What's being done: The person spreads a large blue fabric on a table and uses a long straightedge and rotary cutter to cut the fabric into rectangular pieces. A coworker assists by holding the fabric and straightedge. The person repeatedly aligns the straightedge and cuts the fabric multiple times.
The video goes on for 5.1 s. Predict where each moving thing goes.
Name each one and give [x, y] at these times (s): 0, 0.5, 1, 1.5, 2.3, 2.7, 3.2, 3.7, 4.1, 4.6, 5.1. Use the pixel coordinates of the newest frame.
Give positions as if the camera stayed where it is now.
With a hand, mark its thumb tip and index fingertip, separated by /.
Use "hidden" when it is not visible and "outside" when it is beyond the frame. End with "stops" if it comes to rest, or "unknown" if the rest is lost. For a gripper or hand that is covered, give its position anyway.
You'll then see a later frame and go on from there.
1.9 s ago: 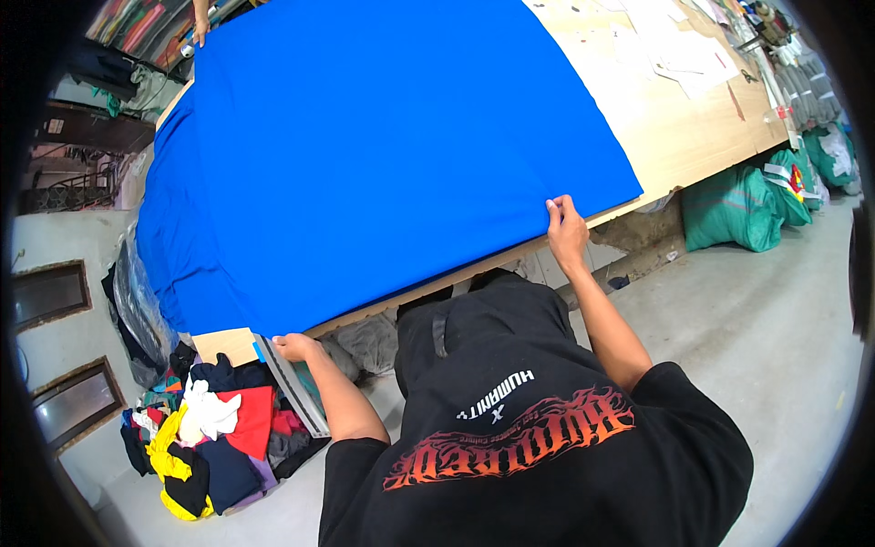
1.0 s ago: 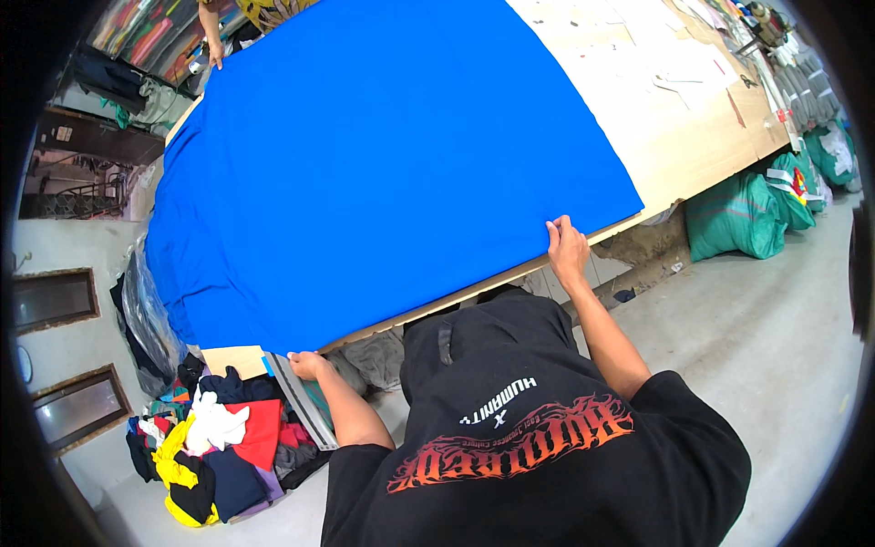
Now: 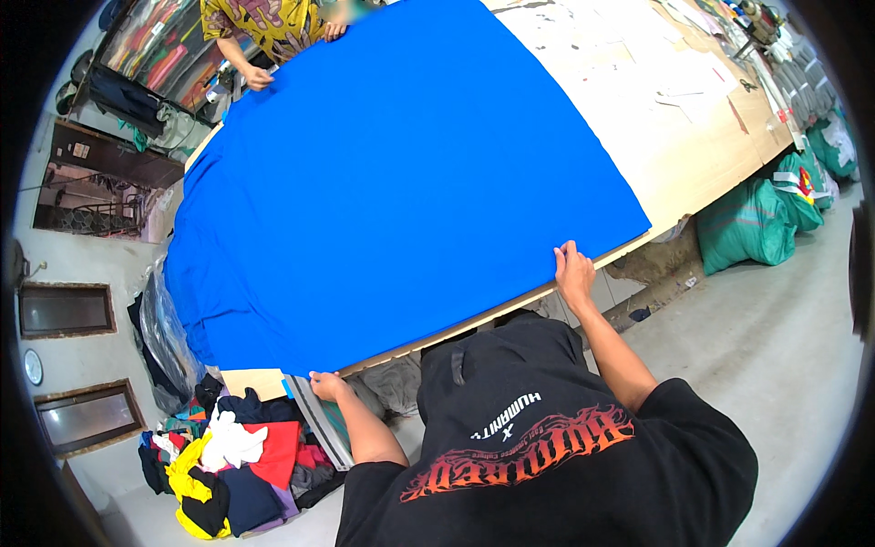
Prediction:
large blue fabric: [403, 191] [386, 180] [370, 177] [370, 177] [348, 212] [343, 224] [344, 223] [345, 215] [347, 210] [343, 221] [346, 220]
left hand: [308, 372]/[317, 372] [354, 323]/[343, 320] [398, 294]/[374, 283] [337, 314]/[320, 306] [283, 350]/[276, 363] [269, 382]/[279, 383] [278, 376]/[287, 383] [276, 377]/[288, 383] [279, 374]/[289, 379] [270, 376]/[277, 376] [283, 380]/[288, 381]
right hand: [559, 249]/[565, 252] [532, 242]/[533, 229] [496, 244]/[494, 217] [497, 240]/[502, 219] [433, 282]/[434, 257] unknown

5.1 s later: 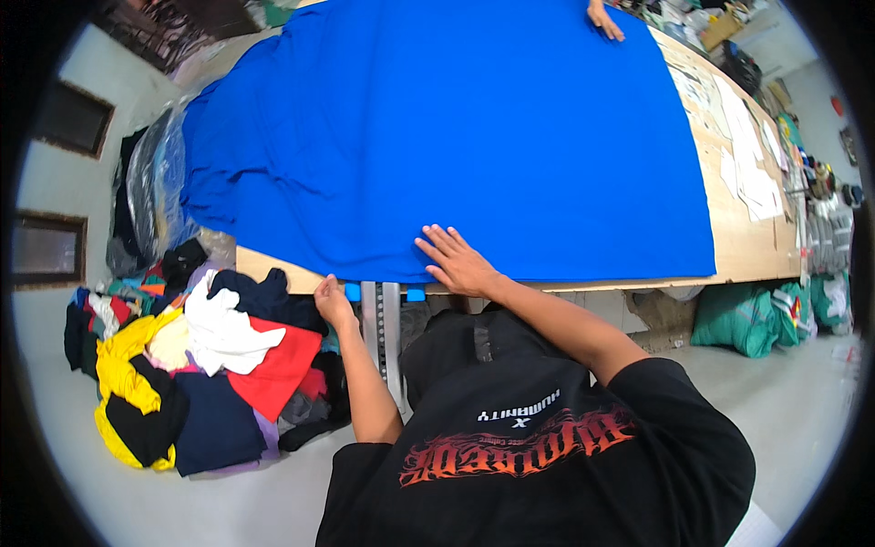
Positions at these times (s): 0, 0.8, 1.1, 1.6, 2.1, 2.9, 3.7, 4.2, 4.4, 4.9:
large blue fabric: [451, 142] [524, 141] [450, 133] stops
long metal straightedge rail: [381, 328] [381, 328] [381, 328] [381, 328] [381, 328] [381, 328] [381, 328] [380, 139] [376, 143] [376, 151]
electric rotary cutter: hidden outside outside outside outside [353, 239] outside stops
left hand: [328, 275]/[329, 279] [387, 269]/[355, 256] [417, 285]/[403, 271] [444, 254]/[443, 247] [359, 239]/[348, 236] [350, 274]/[356, 266] [418, 261]/[421, 250] [359, 348]/[374, 361] [349, 357]/[367, 374] [350, 359]/[367, 376]
right hand: [428, 275]/[415, 247] [560, 221]/[569, 198] [628, 251]/[642, 237] [654, 254]/[668, 241] [568, 231]/[570, 207] [561, 229]/[565, 206] [519, 228]/[528, 203] [406, 246]/[408, 215] [393, 269]/[387, 248] [398, 181]/[397, 159]

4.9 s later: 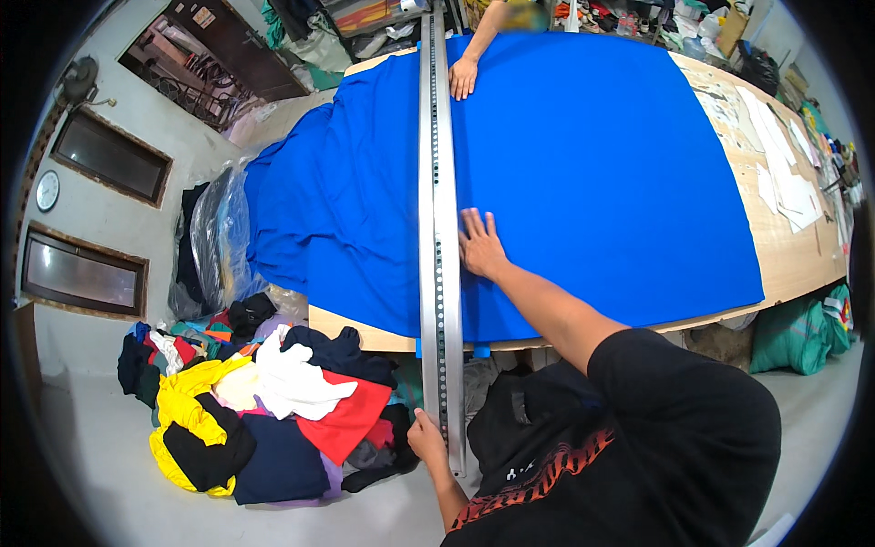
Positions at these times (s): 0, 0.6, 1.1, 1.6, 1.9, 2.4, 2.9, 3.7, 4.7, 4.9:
large blue fabric: [485, 189] [366, 199] [333, 174] [510, 149] [637, 156] [662, 174] [649, 170] [658, 181] [642, 198] [657, 195]
long metal straightedge rail: [439, 219] [489, 375] stops
left hand: [418, 410]/[433, 425] [409, 325]/[395, 331] [380, 257]/[397, 254] [609, 288]/[609, 301] [622, 257]/[631, 256] [515, 239]/[507, 242] [503, 267]/[496, 266] [476, 263]/[472, 273] [478, 312]/[471, 322] [488, 316]/[475, 318]
right hand: [461, 245]/[458, 224] [610, 272]/[615, 250] [628, 294]/[627, 282] [598, 271]/[596, 294] [752, 264]/[737, 279] [760, 268]/[760, 268] [735, 295]/[747, 278] [746, 284]/[749, 288] [758, 291]/[758, 296] [763, 290]/[763, 296]

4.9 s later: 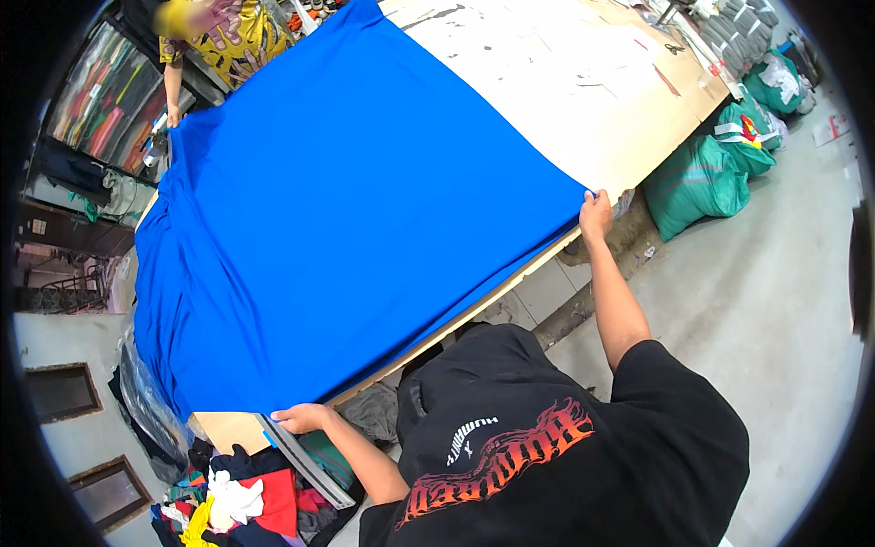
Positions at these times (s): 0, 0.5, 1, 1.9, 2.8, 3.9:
left hand: [270, 416]/[278, 412] [296, 417]/[304, 416] [297, 413]/[307, 415] [295, 414]/[303, 414] [300, 411]/[307, 413] [298, 404]/[307, 410]
right hand: [588, 193]/[593, 197] [585, 196]/[591, 198] [584, 198]/[589, 200] [595, 198]/[599, 202] [589, 201]/[594, 205] [566, 192]/[580, 186]

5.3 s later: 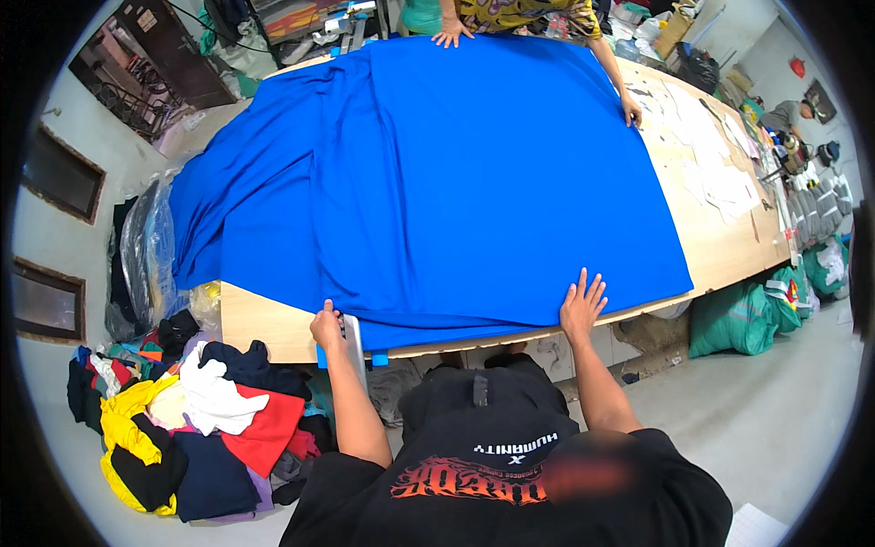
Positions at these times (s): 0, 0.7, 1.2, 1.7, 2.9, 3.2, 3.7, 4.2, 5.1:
large blue fabric: [437, 191] [443, 213] [433, 207] [436, 193] [463, 191] [462, 189] [451, 191] [427, 211] [422, 221]
left hand: [328, 298]/[337, 310] [321, 333]/[327, 344] [306, 309]/[302, 320] [291, 309]/[285, 318] [285, 300]/[292, 306] [284, 302]/[292, 306] [262, 340]/[264, 338] [270, 351]/[277, 353] [273, 348]/[282, 347]

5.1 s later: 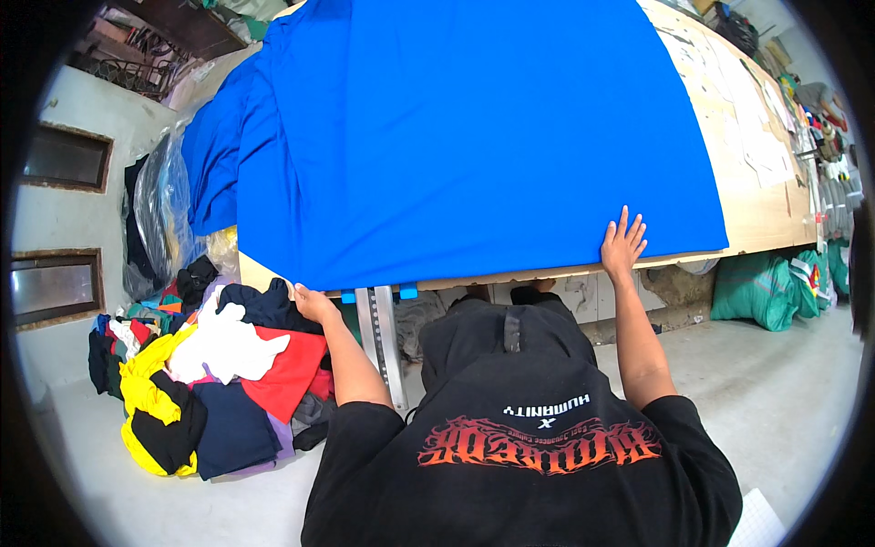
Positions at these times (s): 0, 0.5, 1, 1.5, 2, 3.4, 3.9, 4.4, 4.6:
large blue fabric: [454, 148] [456, 141] [455, 150] [464, 143] [509, 120] [454, 114] stops
electric rotary cutter: outside outside outside outside outside outside outside [352, 322] [351, 303]
left hand: [294, 285]/[304, 284] [292, 279]/[302, 280] [293, 279]/[306, 280] [307, 280]/[310, 288] [348, 228]/[334, 223] [443, 244]/[446, 257] [353, 225]/[352, 215] [353, 356]/[353, 366] [355, 330]/[347, 345]

